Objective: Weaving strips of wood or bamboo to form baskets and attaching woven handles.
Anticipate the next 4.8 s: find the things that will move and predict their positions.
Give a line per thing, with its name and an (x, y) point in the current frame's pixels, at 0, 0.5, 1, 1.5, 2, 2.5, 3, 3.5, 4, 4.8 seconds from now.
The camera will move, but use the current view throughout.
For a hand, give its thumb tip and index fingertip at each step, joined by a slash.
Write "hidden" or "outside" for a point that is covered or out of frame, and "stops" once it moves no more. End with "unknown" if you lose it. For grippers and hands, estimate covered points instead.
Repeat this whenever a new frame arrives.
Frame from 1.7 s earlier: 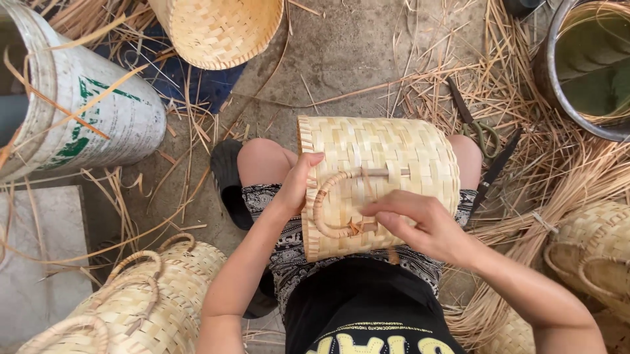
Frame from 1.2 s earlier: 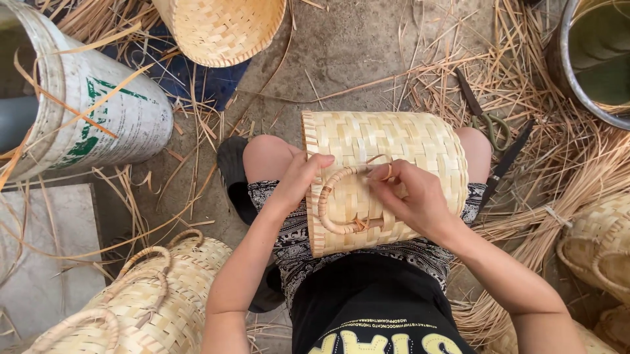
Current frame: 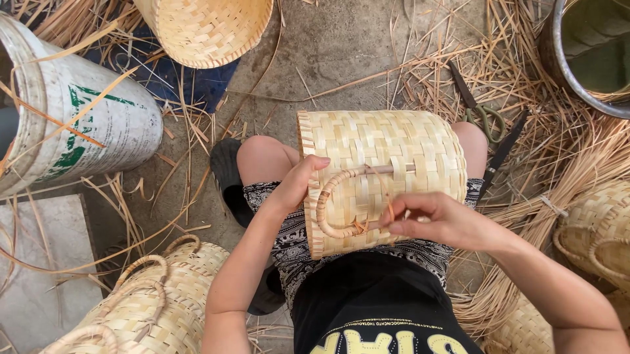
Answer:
woven bamboo basket with handles: (379, 182) (381, 182) (382, 184) (384, 190) (401, 142) (375, 115) (368, 131) (358, 138) (360, 127) (360, 130)
thin bamboo binding strip: (388, 206) (377, 160) (377, 164) (369, 176) (394, 166) (382, 156) (376, 147) (367, 134) (364, 99) (364, 89)
left hand: (323, 159)/(344, 157) (324, 159)/(339, 160) (323, 160)/(339, 160) (328, 166)/(344, 166) (352, 182)/(379, 167) (360, 197)/(369, 171) (348, 153)/(361, 146) (330, 57)/(349, 62) (331, 38)/(331, 49) (332, 51)/(333, 52)
right hand: (398, 222)/(389, 224) (367, 186)/(368, 174) (365, 184)/(371, 177) (362, 189)/(371, 186) (359, 268)/(354, 260) (367, 166)/(360, 147) (384, 194)/(383, 177) (379, 138)/(373, 131) (366, 87)/(362, 85) (366, 80)/(357, 80)

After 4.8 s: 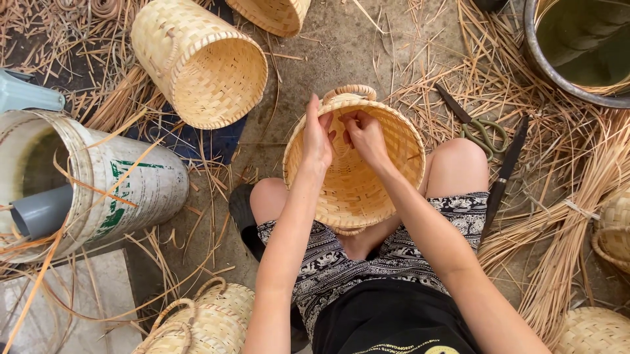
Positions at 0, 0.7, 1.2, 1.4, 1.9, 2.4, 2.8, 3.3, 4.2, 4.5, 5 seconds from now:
woven bamboo basket with handles: (353, 162) (376, 182) (361, 228) (357, 227) (354, 222) (357, 219) (365, 223) (354, 224) (356, 220) (355, 220) (353, 243)
thin bamboo binding strip: (348, 126) (346, 174) (343, 228) (383, 209) (355, 196) (404, 191) (365, 214) (355, 190) (357, 260) (358, 253) (340, 243)
left hand: (311, 101)/(317, 99) (310, 164)/(335, 162) (318, 198)/(333, 204) (315, 213)/(334, 205) (315, 193)/(338, 199) (318, 199)/(336, 201) (320, 212)/(337, 207) (338, 203)/(345, 203) (339, 189)/(347, 196) (340, 186)/(346, 192) (346, 204)/(345, 210)
right hand: (348, 118)/(341, 119) (367, 186)/(362, 164) (360, 223)/(348, 214) (353, 240)/(345, 233) (349, 229)/(349, 223) (360, 236)/(355, 229) (367, 229)/(359, 226) (363, 141)/(364, 114) (394, 256)/(378, 246) (387, 246)/(374, 237) (372, 245)/(356, 239)

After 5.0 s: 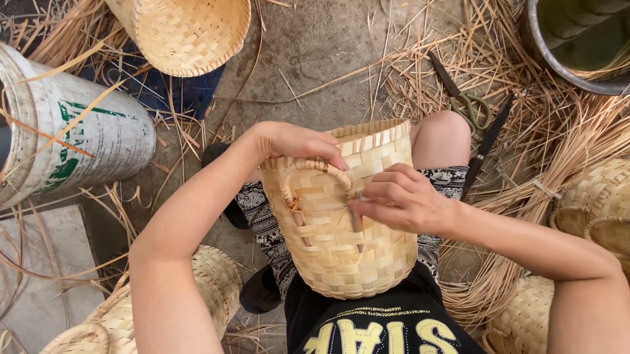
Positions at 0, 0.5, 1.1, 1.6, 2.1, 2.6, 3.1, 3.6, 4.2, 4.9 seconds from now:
woven bamboo basket with handles: (345, 208) (369, 203) (364, 206) (367, 184) (351, 107) (341, 123) (353, 126) (358, 125) (356, 114) (319, 71)
thin bamboo binding strip: (335, 206) (345, 264) (348, 157) (351, 65) (361, 96) (349, 151) (354, 169) (359, 179) (350, 155) (337, 119)
left hand: (342, 167)/(338, 175) (376, 224)/(381, 166) (372, 215)/(380, 156) (380, 144)/(371, 140) (351, 186)/(353, 168) (362, 194)/(363, 176) (354, 205)/(363, 189) (356, 202)/(362, 188) (361, 192)/(364, 182) (326, 106)/(324, 110)
right hand: (367, 210)/(353, 203) (384, 179)/(391, 189) (362, 161)/(374, 173) (363, 103)/(368, 112) (362, 132)/(367, 131) (350, 156)/(349, 152) (368, 177)/(364, 172) (378, 182)/(380, 177) (360, 169)/(361, 166) (344, 128)/(347, 136)

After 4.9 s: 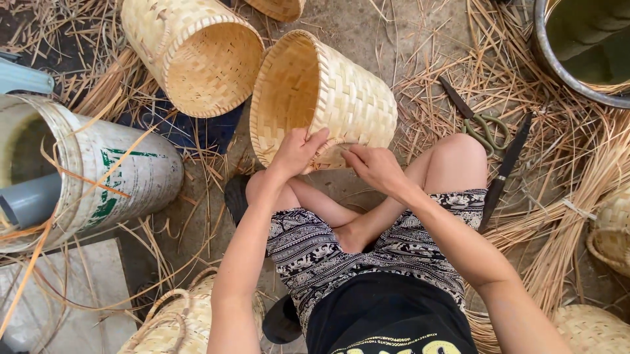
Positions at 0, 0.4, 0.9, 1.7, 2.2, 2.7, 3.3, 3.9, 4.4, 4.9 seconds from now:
woven bamboo basket with handles: (320, 103) (330, 115) (360, 148) (371, 145) (358, 151) (359, 147) (355, 149) (347, 158) (340, 171) (360, 220)
thin bamboo binding strip: (340, 146) (354, 156) (350, 185) (352, 174) (342, 176) (342, 167) (367, 158) (350, 172) (339, 182) (352, 266)
left hand: (328, 134)/(327, 137) (331, 132)/(331, 134) (337, 143)/(343, 146) (347, 144)/(352, 143) (332, 142)/(339, 144) (333, 137)/(337, 143) (336, 144)/(342, 135) (331, 150)/(337, 149) (334, 159)/(342, 155) (341, 250)/(361, 181)
right hand: (346, 154)/(350, 161) (360, 171)/(364, 167) (356, 213)/(362, 216) (355, 179)/(347, 184) (358, 174)/(358, 167) (354, 166)/(352, 154) (389, 153)/(382, 166) (371, 188)/(364, 180) (363, 185)/(345, 175) (373, 194)/(375, 206)

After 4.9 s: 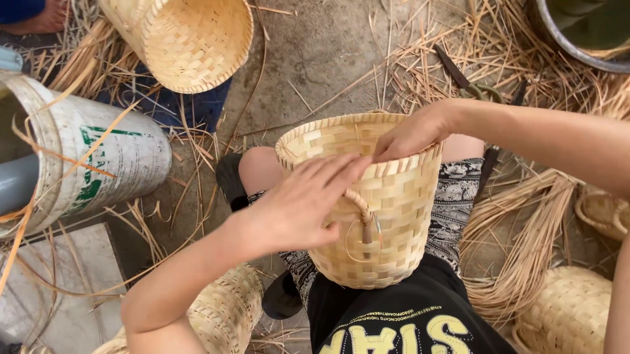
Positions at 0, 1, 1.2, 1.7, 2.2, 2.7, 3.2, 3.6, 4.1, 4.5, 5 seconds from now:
woven bamboo basket with handles: (362, 197) (364, 186) (366, 189) (364, 190) (370, 184) (371, 187) (343, 59) (337, 98) (347, 93) (344, 93) (351, 96)
thin bamboo binding strip: (352, 244) hidden hidden hidden hidden hidden (340, 105) (345, 132) (339, 133) (349, 139) (348, 140)
left hand: (343, 229)/(362, 156) (362, 225)/(372, 156) (373, 221)/(373, 156) (379, 207)/(369, 153) (356, 184)/(374, 131) (381, 185)/(373, 128) (359, 159)/(352, 138) (346, 168)/(343, 149) (350, 169)/(345, 146) (354, 173)/(347, 150) (355, 176)/(346, 151)
right hand: (373, 170)/(374, 182) (358, 148)/(359, 127) (358, 148)/(371, 152) (354, 163)/(356, 151) (366, 147)/(367, 145) (364, 136)/(368, 139) (348, 124)/(355, 125) (345, 140)/(351, 140) (346, 132)/(349, 131) (354, 133)/(361, 133) (356, 136)/(361, 137)

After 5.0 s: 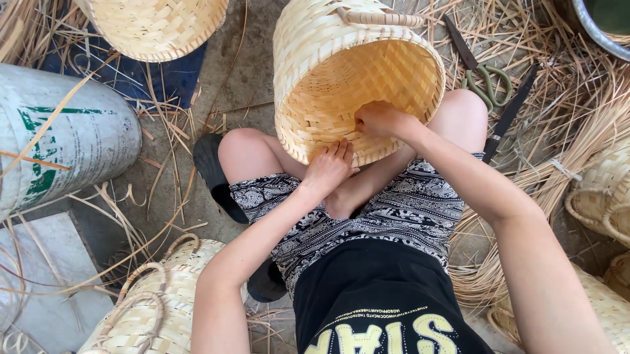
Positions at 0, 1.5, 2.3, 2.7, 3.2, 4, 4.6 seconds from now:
woven bamboo basket with handles: (356, 81) (344, 83) (358, 84) (351, 90) (347, 86) (349, 80) (312, 51)
thin bamboo binding strip: (349, 130) hidden hidden (379, 154) (368, 155) hidden hidden
left hand: (355, 171)/(347, 144) (372, 164)/(362, 133) (375, 171)/(365, 138) (381, 172)/(371, 130) (367, 163)/(369, 128) (370, 158)/(360, 136) (327, 94)/(324, 100)
right hand: (359, 126)/(363, 126) (350, 127)/(346, 124) (367, 140)/(380, 138) (380, 158)/(393, 158) (373, 161)/(381, 163) (327, 53)/(330, 51) (433, 75)/(433, 67)

